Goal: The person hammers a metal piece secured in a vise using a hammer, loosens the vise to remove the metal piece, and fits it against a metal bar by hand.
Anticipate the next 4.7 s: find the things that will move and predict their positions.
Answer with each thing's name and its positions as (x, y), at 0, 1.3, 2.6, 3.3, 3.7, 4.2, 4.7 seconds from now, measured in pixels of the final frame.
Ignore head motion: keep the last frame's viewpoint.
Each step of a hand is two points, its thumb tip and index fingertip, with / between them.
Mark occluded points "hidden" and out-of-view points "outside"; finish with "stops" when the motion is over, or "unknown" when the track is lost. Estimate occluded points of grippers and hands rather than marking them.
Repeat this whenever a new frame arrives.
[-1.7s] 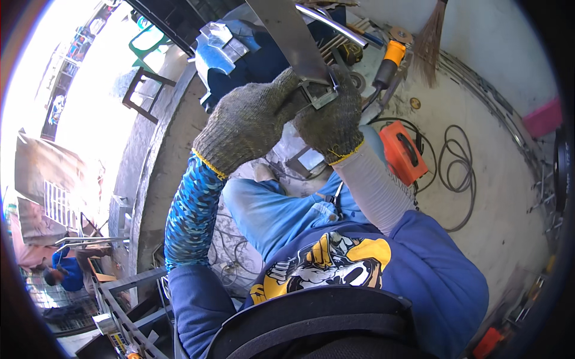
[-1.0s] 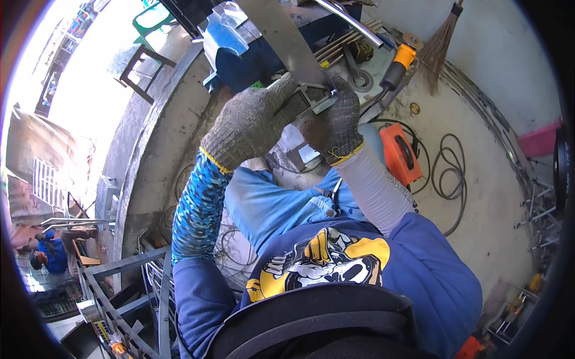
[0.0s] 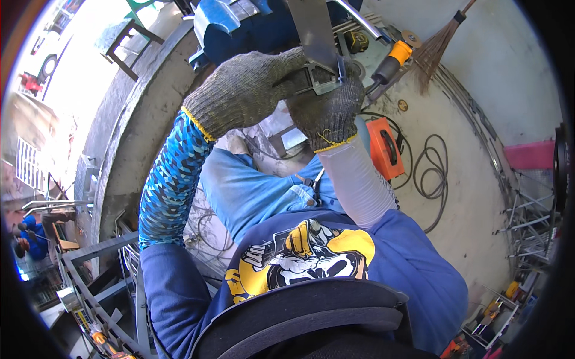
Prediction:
steel try square: (314, 31) (328, 23) (273, 69) (251, 72) stops
shiny folded metal bracket: (324, 78) (334, 76) (344, 93) (285, 56) outside (260, 3) outside
shiny folded metal bracket: outside outside outside outside outside (182, 2) (210, 94)
left hand: (302, 82)/(308, 60) (308, 82)/(318, 49) (320, 80)/(313, 77) (273, 69)/(270, 48) outside (169, 7)/(169, 4) (204, 94)/(205, 91)
right hand: (344, 58)/(315, 46) (356, 56)/(335, 40) (362, 73)/(342, 63) (283, 58)/(290, 23) outside (253, 2)/(260, 0) outside

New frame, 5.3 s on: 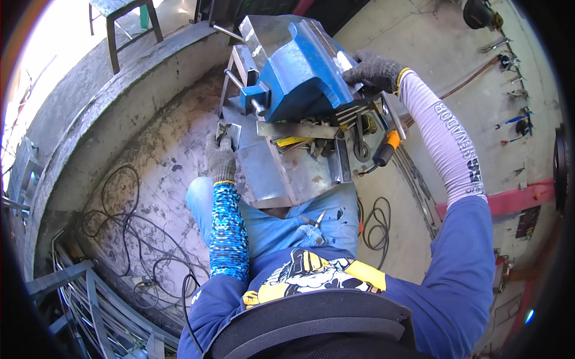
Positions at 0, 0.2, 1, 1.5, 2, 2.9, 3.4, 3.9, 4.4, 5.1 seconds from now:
steel try square: (305, 130) (305, 130) (305, 130) (305, 130) (305, 130) (317, 126) (284, 126) (379, 137) (391, 88) (403, 131)
shiny folded metal bracket: (349, 68) (350, 71) hidden hidden (364, 73) (360, 177) (342, 173) (358, 186) (374, 169) (374, 154)
shiny folded metal bracket: (229, 135) (232, 133) (210, 136) (213, 133) (241, 149) (323, 171) stops
left hand: (226, 136)/(226, 134) (228, 134)/(229, 131) (211, 137)/(210, 134) (211, 135)/(210, 130) (236, 144)/(237, 143) (281, 126)/(273, 115) (234, 123)/(232, 123) (338, 125)/(333, 117) (387, 135)/(389, 126) (373, 156)/(373, 144)
right hand: (339, 77)/(344, 68) (333, 72)/(345, 68) (350, 47)/(371, 54) (357, 45)/(377, 58) (344, 56)/(356, 60) (372, 166)/(359, 163) (352, 160)/(339, 160) (371, 174)/(353, 171) (387, 160)/(377, 150) (388, 137)/(382, 128)

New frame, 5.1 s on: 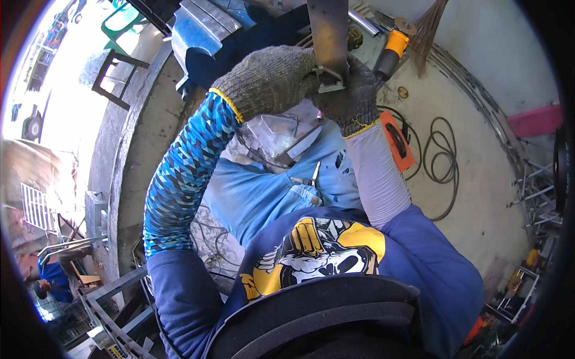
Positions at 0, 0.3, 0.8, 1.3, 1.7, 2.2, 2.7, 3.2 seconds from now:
steel try square: (330, 31) (326, 22) (324, 4) outside outside outside outside outside
shiny folded metal bracket: (329, 81) (324, 67) (321, 44) (319, 49) (324, 45) (326, 42) (319, 46) (318, 50)
left hand: (317, 86)/(319, 68) (312, 76)/(315, 55) (307, 52)/(312, 31) (306, 57)/(311, 34) (303, 48)/(306, 27) (307, 45)/(314, 21) (302, 48)/(301, 30) (303, 53)/(303, 32)
right hand: (345, 48)/(316, 41) (330, 48)/(307, 37) (291, 40)/(298, 18) (279, 59)/(297, 22) (350, 11)/(315, 0) (344, 14)/(309, 3) (336, 19)/(307, 9) (338, 19)/(308, 7)

